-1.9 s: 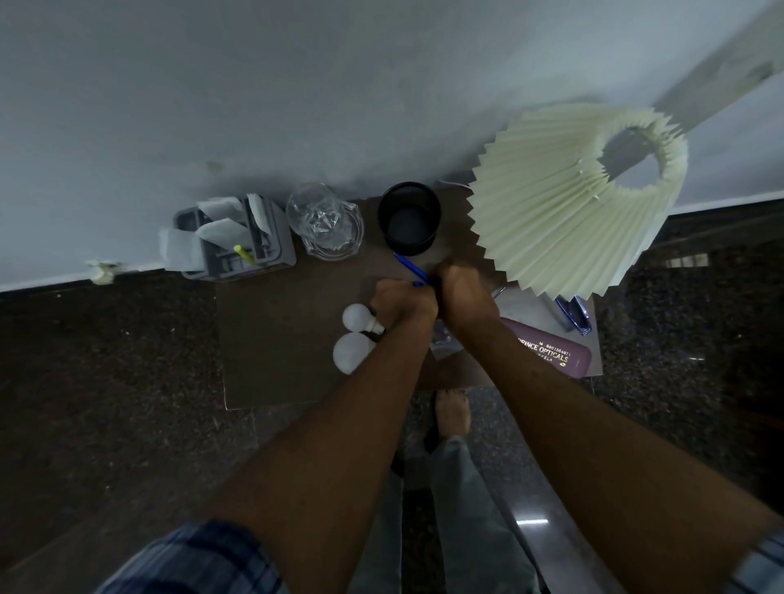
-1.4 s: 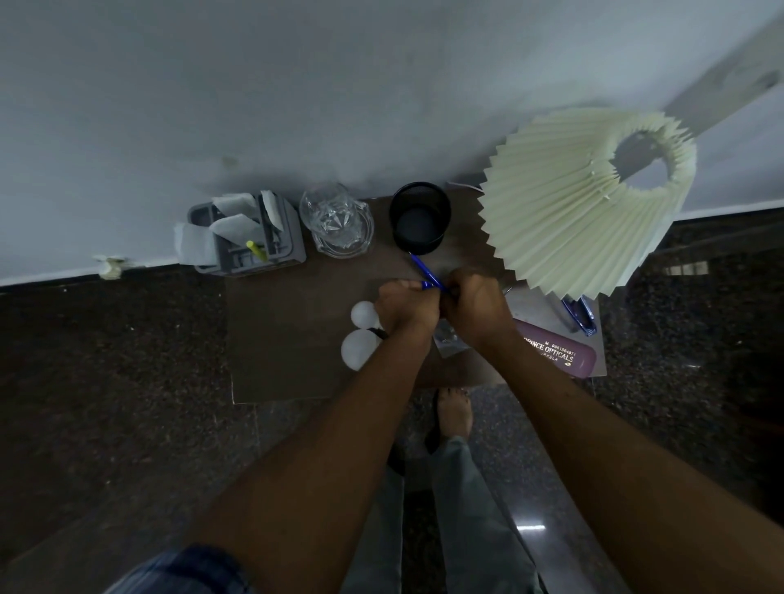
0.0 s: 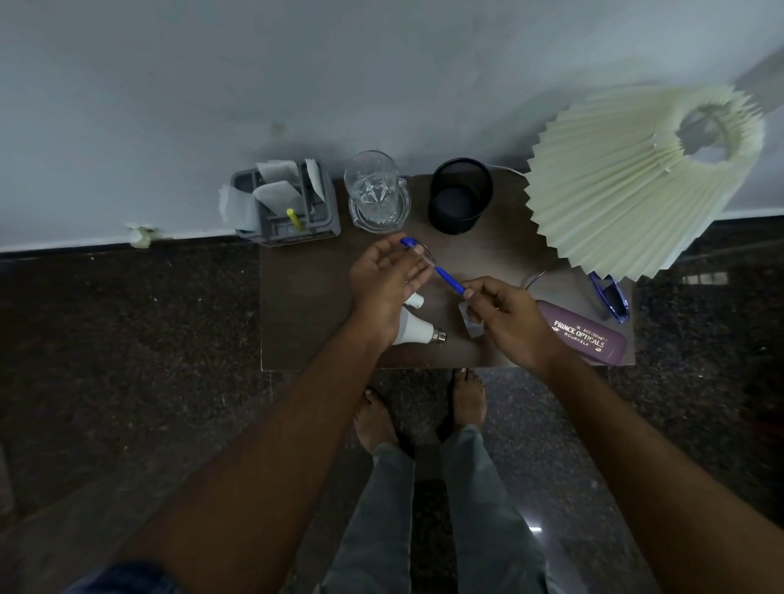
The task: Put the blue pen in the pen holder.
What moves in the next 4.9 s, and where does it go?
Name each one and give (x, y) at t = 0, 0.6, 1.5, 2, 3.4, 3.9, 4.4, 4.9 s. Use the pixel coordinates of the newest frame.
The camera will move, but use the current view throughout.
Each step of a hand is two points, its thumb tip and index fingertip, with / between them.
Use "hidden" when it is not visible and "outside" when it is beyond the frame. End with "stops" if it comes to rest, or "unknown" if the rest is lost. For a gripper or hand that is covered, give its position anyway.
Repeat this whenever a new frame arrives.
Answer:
blue pen: (458, 288) (463, 287) (476, 303) (475, 297) (457, 197) (462, 168) (460, 185) (460, 185)
blue pen cap: (410, 244) (433, 251) (473, 263) (470, 257) (463, 151) stops
left hand: (421, 254)/(409, 243) (439, 261)/(433, 250) (470, 271)/(473, 260) (466, 266)/(470, 253) (450, 159)/(461, 145) (463, 169)/(449, 144) (461, 222)/(467, 215) (451, 360)/(457, 356)
right hand: (469, 290)/(458, 297) (472, 283)/(457, 292) (471, 235)/(459, 315) (471, 231)/(446, 299) (470, 167)/(463, 170) (473, 174)/(462, 178) (480, 219)/(479, 204) (470, 360)/(469, 352)

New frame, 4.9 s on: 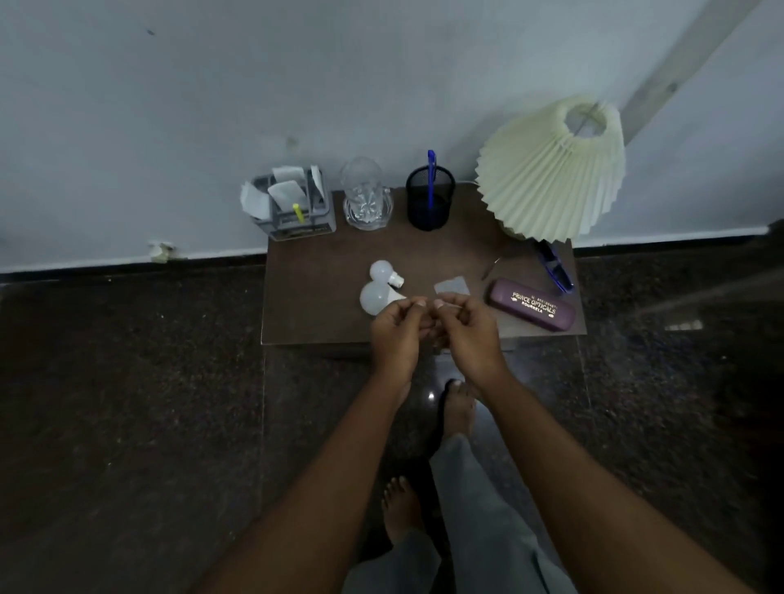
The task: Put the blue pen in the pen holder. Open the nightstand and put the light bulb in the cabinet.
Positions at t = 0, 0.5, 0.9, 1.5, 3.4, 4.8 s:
dark wooden cabinet door: (349, 352) (349, 352) (349, 352) (349, 352) (303, 474) (292, 453)
dark wooden cabinet door: (521, 344) (521, 344) (521, 344) (521, 344) (555, 417) (567, 371)
left hand: (422, 306)/(428, 305) (399, 369)/(396, 365) (397, 353)/(393, 351) (394, 347)/(399, 355) (312, 475)/(283, 458) (381, 325)/(353, 300)
right hand: (438, 306)/(438, 303) (434, 367)/(438, 366) (438, 353)/(441, 355) (439, 350)/(435, 362) (545, 460)/(566, 435) (405, 338)/(422, 304)

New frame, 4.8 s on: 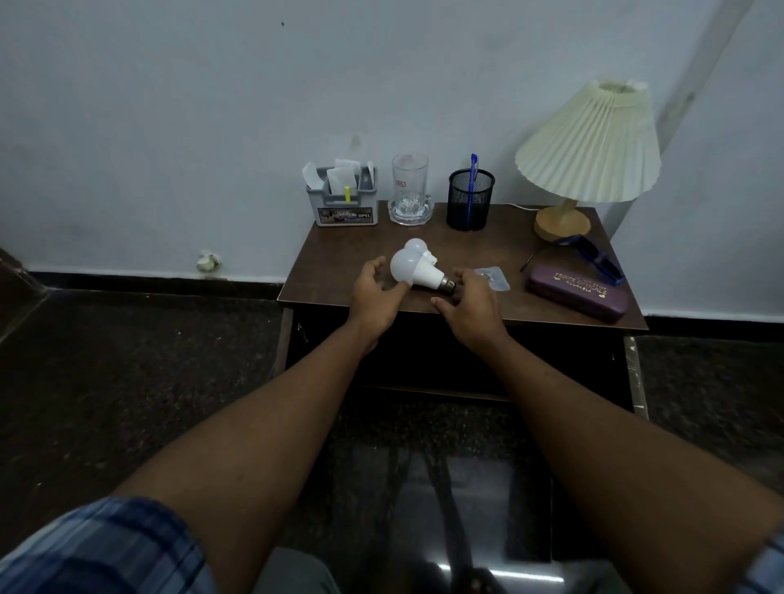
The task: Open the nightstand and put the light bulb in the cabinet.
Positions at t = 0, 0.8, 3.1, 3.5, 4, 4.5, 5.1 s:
left hand: (410, 282)/(384, 260) (402, 276)/(387, 257) (350, 331)/(346, 328) (360, 333)/(342, 332) (365, 331)/(356, 323) (397, 287)/(396, 276) (401, 266)/(381, 251)
right hand: (434, 302)/(456, 273) (445, 291)/(447, 280) (375, 330)/(379, 323) (370, 339)/(380, 336) (377, 340)/(392, 335) (428, 296)/(440, 278) (422, 279)/(453, 250)

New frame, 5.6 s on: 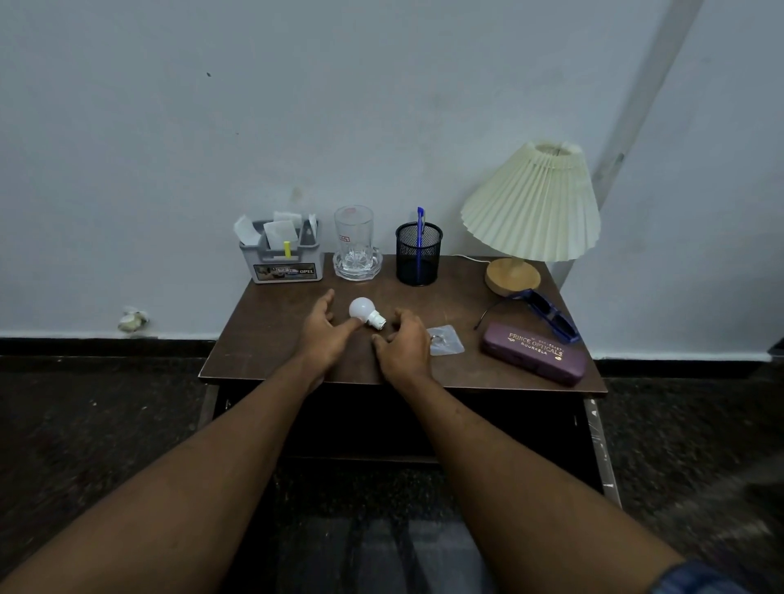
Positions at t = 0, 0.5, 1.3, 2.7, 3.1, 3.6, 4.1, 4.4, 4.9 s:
small white light bulb: (365, 312) (365, 311) (355, 335) (340, 416) (347, 392) (343, 390) stops
left hand: (362, 318)/(332, 290) (364, 317)/(348, 297) (349, 333)/(346, 322) (340, 420)/(331, 412) (337, 406)/(332, 398) unknown
right hand: (375, 336)/(397, 311) (383, 329)/(388, 321) (376, 340)/(376, 338) (357, 424)/(363, 417) (376, 393)/(381, 386) unknown

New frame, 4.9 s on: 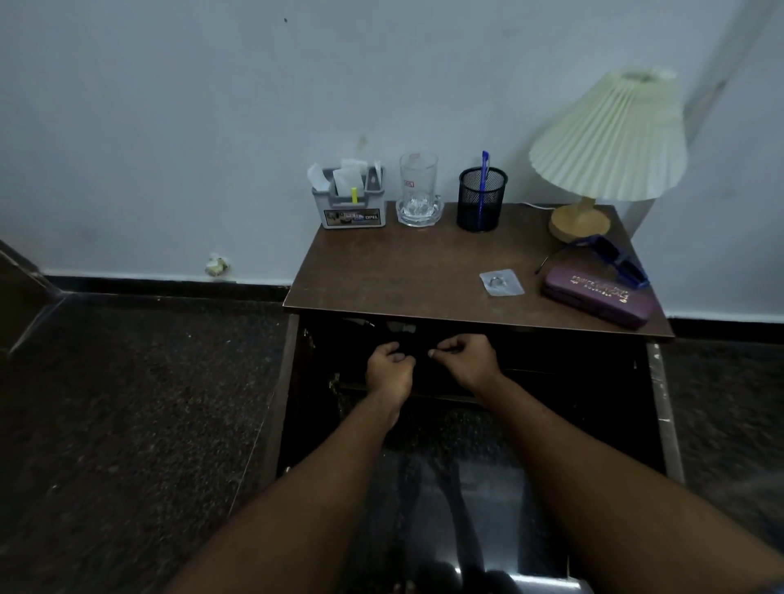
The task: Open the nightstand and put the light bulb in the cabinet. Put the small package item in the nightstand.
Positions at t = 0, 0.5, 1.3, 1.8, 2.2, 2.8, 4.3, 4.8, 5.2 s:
small clear plastic packet: (501, 283) (501, 283) (498, 284) (490, 290) (493, 308) (475, 342) (479, 364) hidden hidden
left hand: (411, 358)/(399, 347) (435, 364)/(433, 352) (492, 292)/(485, 280) (496, 291)/(488, 300) (489, 324)/(495, 328) (473, 341)/(474, 335) (465, 373)/(467, 373) (445, 349)/(432, 344) (443, 346)/(427, 340)
right hand: (429, 353)/(439, 354) (470, 352)/(480, 356) (516, 295)/(512, 281) (507, 306)/(501, 285) (498, 316)/(499, 305) (491, 342)/(493, 344) (496, 364)/(495, 360) (494, 334)/(505, 342) (488, 338)/(497, 336)

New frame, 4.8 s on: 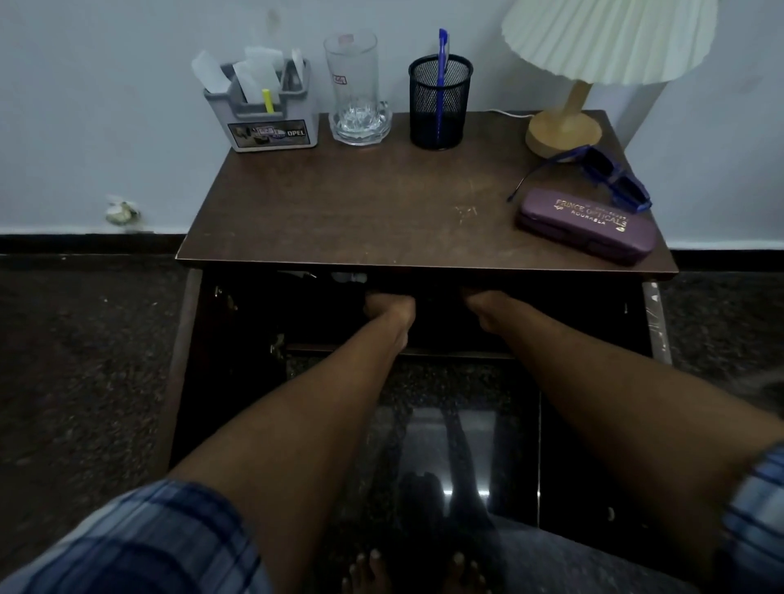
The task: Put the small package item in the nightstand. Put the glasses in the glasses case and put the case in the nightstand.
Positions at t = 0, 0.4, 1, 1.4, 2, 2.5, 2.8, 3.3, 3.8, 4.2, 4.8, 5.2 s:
blue sunglasses: (611, 175) (611, 175) (611, 175) (611, 175) (611, 175) (612, 172) (618, 147) (495, 179) (448, 208) (453, 215) (442, 177) (452, 185)
left hand: (402, 301)/(387, 295) (399, 297)/(381, 291) (403, 319)/(402, 310) (447, 320)/(457, 311) (534, 232)/(552, 224) (504, 228)/(527, 220) (482, 219)/(499, 210) (407, 182)/(409, 155) (392, 193)/(400, 179) (427, 217)/(439, 189) (446, 177)/(441, 161) (446, 202)/(438, 168)
right hand: (459, 279)/(473, 288) (452, 284)/(464, 282) (449, 313)/(447, 311) (497, 321)/(494, 320) (676, 187)/(685, 188) (629, 205)/(638, 198) (649, 172)/(658, 168) (556, 195)/(559, 184) (512, 219)/(506, 200) (503, 190)/(491, 186) (522, 153)/(501, 175) (516, 178)/(500, 188)

